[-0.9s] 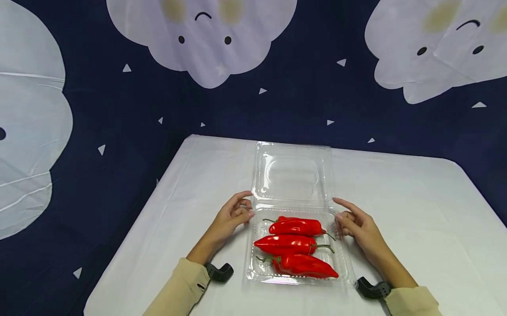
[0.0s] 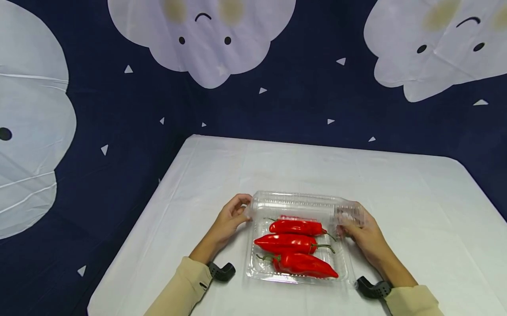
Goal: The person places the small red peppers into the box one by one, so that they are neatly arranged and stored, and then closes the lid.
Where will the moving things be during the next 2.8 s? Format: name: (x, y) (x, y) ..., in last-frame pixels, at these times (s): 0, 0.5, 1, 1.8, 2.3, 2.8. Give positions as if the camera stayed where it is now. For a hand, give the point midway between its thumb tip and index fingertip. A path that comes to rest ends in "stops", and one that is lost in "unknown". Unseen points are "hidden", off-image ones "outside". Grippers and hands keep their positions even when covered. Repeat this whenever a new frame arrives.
clear plastic clamshell box: (296, 235) (298, 242) stops
left hand: (254, 208) (253, 208) (254, 212) (246, 243) (250, 254) (249, 253)
right hand: (340, 215) (346, 216) (351, 226) (353, 266) stops

